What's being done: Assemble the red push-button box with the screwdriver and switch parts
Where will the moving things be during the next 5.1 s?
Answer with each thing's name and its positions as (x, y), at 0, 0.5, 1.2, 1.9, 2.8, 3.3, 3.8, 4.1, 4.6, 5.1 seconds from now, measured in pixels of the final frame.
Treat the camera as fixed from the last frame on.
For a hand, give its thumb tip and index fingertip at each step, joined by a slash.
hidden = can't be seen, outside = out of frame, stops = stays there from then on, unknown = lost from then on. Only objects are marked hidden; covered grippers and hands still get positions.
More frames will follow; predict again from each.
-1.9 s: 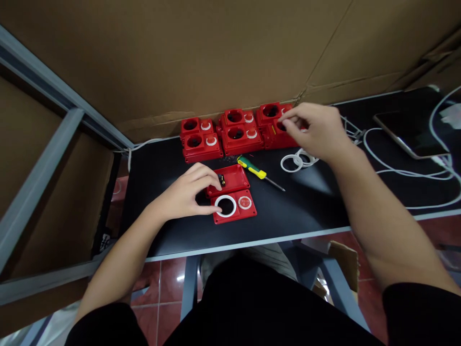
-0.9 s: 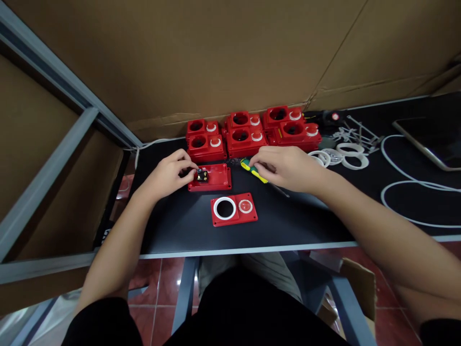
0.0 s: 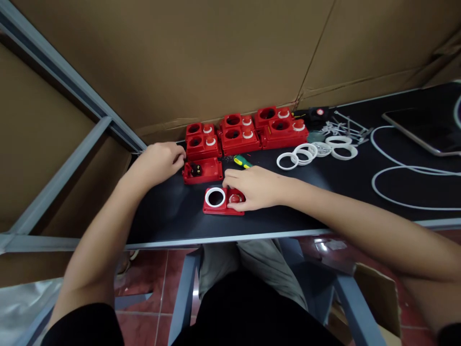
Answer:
red box cover with button: (224, 201) (236, 189) (230, 192) (232, 194) stops
white plastic ring: (215, 197) (229, 186) (223, 190) stops
left hand: (183, 159)/(184, 163) (212, 184)/(218, 180) (212, 201)/(222, 191) (224, 209)/(224, 187) (225, 209)/(224, 190) (227, 209)/(221, 189) (226, 208)/(220, 190) stops
right hand: (228, 207)/(228, 191) (246, 192)/(243, 185) (235, 192)/(226, 186) (237, 193)/(231, 188) (231, 182)/(232, 186) (236, 190)/(231, 185) (237, 191)/(231, 186) (237, 189)/(231, 186) (234, 184)/(233, 186) (236, 195)/(232, 188)

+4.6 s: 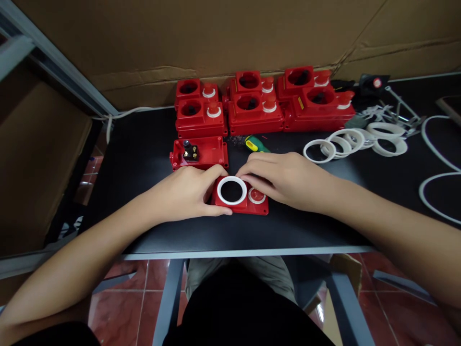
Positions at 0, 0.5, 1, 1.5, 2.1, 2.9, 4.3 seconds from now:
right hand: (245, 180)/(240, 181) (246, 194)/(239, 184) (247, 189)/(239, 183) (244, 181)/(239, 182) (244, 197)/(241, 184) (247, 187)/(238, 182) (246, 186)/(240, 179)

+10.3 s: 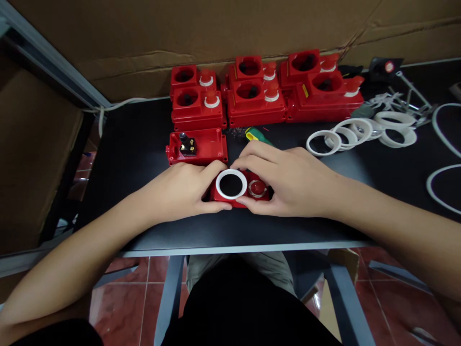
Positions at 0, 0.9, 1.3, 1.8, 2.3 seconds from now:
right hand: (237, 198)/(236, 175) (246, 183)/(237, 164) (241, 195)/(237, 169) (243, 196)/(235, 171) (254, 168)/(240, 163)

